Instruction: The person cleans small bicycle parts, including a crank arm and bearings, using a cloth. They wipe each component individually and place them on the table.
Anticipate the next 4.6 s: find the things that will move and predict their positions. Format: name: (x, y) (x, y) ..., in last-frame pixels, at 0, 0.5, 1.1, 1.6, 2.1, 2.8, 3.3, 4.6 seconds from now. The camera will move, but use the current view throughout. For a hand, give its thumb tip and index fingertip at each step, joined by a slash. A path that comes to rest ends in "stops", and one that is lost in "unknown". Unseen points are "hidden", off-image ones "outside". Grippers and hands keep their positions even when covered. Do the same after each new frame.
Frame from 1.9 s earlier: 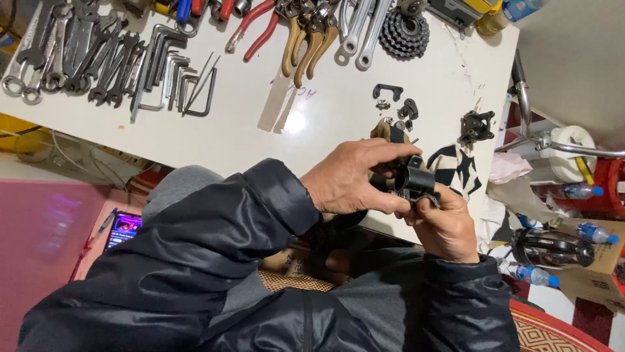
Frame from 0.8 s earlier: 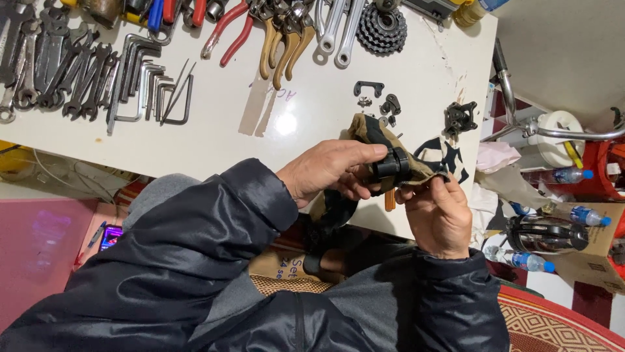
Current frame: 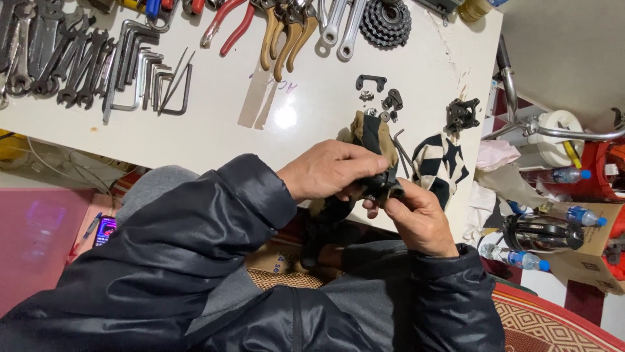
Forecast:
black cylindrical metal bike part: (381, 183) (392, 183) (388, 184) (388, 188) (394, 177) (377, 191) (377, 183) (372, 177)
tan and black striped cloth: (374, 137) (376, 138) (375, 139) (374, 143) (369, 144) (369, 154) (366, 149) (365, 163)
left hand: (388, 163)/(383, 169) (393, 185)/(399, 163) (387, 180)/(396, 159) (387, 176)/(397, 166) (400, 178)/(392, 180) (387, 168)/(375, 188) (393, 150)/(375, 182) (382, 146)/(370, 150)
right hand: (387, 204)/(373, 193) (397, 202)/(388, 192) (393, 201)/(384, 201) (391, 208)/(382, 202) (410, 191)/(392, 193) (387, 199)/(376, 207) (380, 200)/(375, 194) (382, 194)/(372, 194)

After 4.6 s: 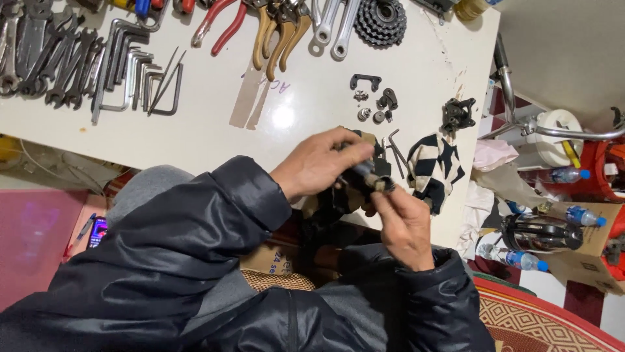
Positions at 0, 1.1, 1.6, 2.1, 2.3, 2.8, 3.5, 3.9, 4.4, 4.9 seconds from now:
black cylindrical metal bike part: (366, 176) (360, 166) (364, 177) (362, 178) (355, 181) (362, 186) (358, 186) (364, 180) (354, 139) (359, 166)
tan and black striped cloth: (359, 161) (384, 163) (374, 150) (382, 153) (376, 151) (364, 143) (361, 141) (362, 139) (370, 163) (375, 148)
left hand: (375, 144)/(365, 149) (369, 128)/(387, 153) (378, 141)/(377, 174) (374, 142)/(366, 182) (373, 146)/(363, 179) (379, 160)/(362, 186) (379, 157)/(368, 174) (381, 160)/(372, 164) (368, 118)/(365, 119) (373, 132)/(379, 151)
right hand: (377, 193)/(367, 193) (415, 182)/(410, 189) (408, 179)/(402, 184) (422, 187)/(411, 177) (390, 194)/(382, 181) (350, 215)/(353, 201) (368, 201)/(355, 195) (375, 198)/(360, 201) (408, 182)/(394, 172) (412, 186)/(396, 171)

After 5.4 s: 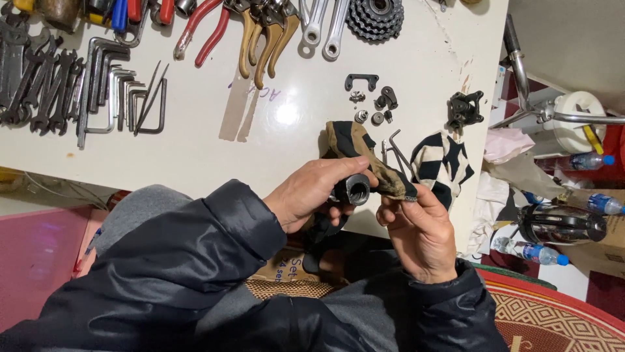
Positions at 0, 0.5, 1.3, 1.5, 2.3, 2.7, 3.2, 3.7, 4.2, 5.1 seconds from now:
black cylindrical metal bike part: (353, 189) (353, 195) (353, 204) (353, 203) (355, 183) (363, 188) stops
left hand: (370, 156)/(372, 180) (366, 163)/(365, 191) (371, 172)/(363, 214) (371, 172)/(364, 212) (372, 169)/(359, 166) (379, 190)/(373, 168) (378, 193)/(370, 170) (378, 192)/(372, 171) (377, 195)/(369, 168) (378, 205)/(370, 166)
right hand: (406, 200)/(399, 186) (406, 200)/(398, 189) (411, 205)/(401, 193) (413, 211)/(401, 202) (363, 219)/(361, 187) (368, 231)/(358, 204) (359, 227)/(355, 211) (355, 224)/(361, 213) (353, 227)/(364, 210) (362, 226)/(363, 214)

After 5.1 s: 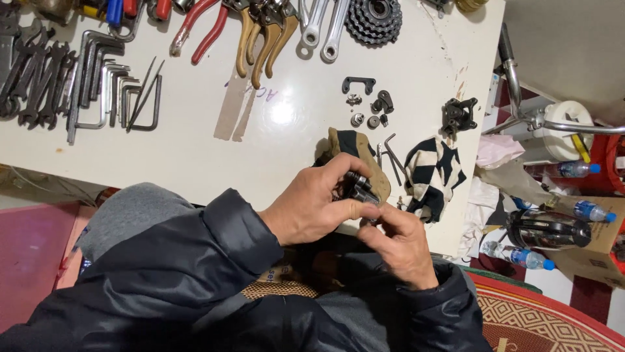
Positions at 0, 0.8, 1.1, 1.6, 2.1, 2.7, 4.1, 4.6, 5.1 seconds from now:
black cylindrical metal bike part: (358, 192) (351, 196) (363, 204) (366, 197) (364, 200) (360, 191) (351, 185) (355, 167) (357, 172)
tan and black striped cloth: (358, 153) (356, 158) (364, 157) (370, 165) (369, 163) (368, 164) (367, 173) (361, 190) (353, 201)
left hand: (376, 209)/(368, 170) (368, 206)/(369, 162) (367, 223)/(389, 171) (362, 219)/(368, 169) (365, 216)/(391, 178) (356, 206)/(364, 166) (351, 182)/(352, 162) (354, 163)/(357, 143) (355, 171)/(358, 146)
right hand: (358, 229)/(360, 217) (353, 227)/(353, 201) (372, 243)/(372, 213) (371, 228)/(370, 215) (375, 240)/(373, 226) (387, 214)/(381, 219) (394, 198)/(386, 193) (388, 202)/(378, 188) (375, 214)/(367, 209)

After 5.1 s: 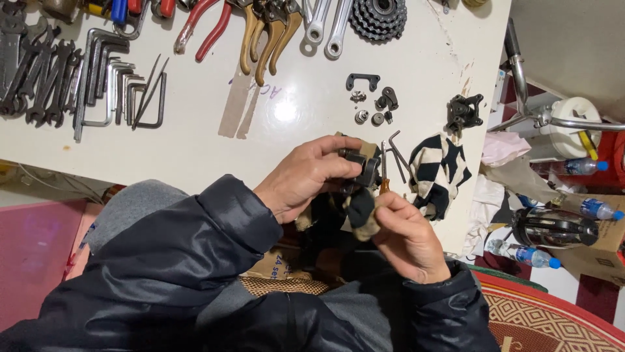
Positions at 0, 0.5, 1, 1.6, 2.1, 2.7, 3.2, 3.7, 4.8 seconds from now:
black cylindrical metal bike part: (361, 169) (367, 179) (364, 184) (368, 183) (371, 187) (370, 185) (365, 185) (374, 187) (351, 153)
tan and black striped cloth: (356, 198) (393, 184) (362, 163) (362, 171) (353, 172) (354, 178) (362, 171) (354, 167) (376, 174)
left hand: (359, 168)/(362, 143) (355, 174)/(382, 144) (361, 190)/(369, 154) (368, 194)/(376, 155) (367, 204)/(387, 160) (371, 202)/(382, 147) (362, 195)/(369, 154) (365, 200)/(387, 162) (344, 142)/(344, 130)
right hand: (379, 212)/(371, 207) (430, 193)/(427, 180) (358, 228)/(366, 192) (355, 221)/(358, 183) (362, 221)/(364, 194) (356, 220)/(363, 192) (364, 210)/(364, 186) (365, 219)/(367, 200) (433, 188)/(431, 185)

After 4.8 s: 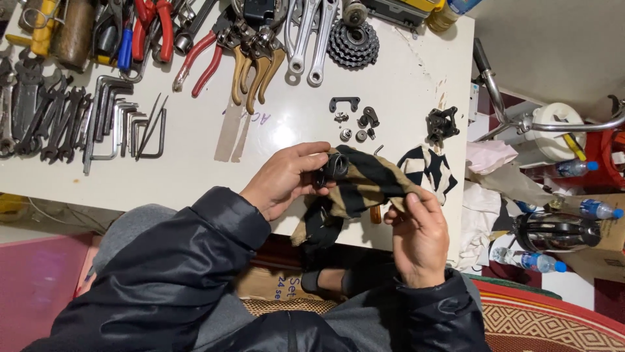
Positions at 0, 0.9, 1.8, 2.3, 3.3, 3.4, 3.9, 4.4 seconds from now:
black cylindrical metal bike part: (333, 166) (297, 153) (278, 136) (272, 129) stops
tan and black striped cloth: (363, 186) (405, 183) (388, 183) (372, 182) (377, 188) stops
small dark round bearing: (371, 133) (371, 133) (371, 133) (371, 133) (359, 135) stops
left hand: (326, 156)/(327, 147) (296, 163)/(304, 129) (276, 145)/(277, 113) (321, 159)/(325, 141) (339, 147)/(335, 127) stops
right hand: (413, 193)/(411, 190) (513, 199)/(519, 195) (447, 201)/(461, 175) (373, 149)/(382, 138) (349, 141)/(354, 129) (348, 141)/(353, 129) (347, 140)/(352, 131) (349, 136)/(355, 127)

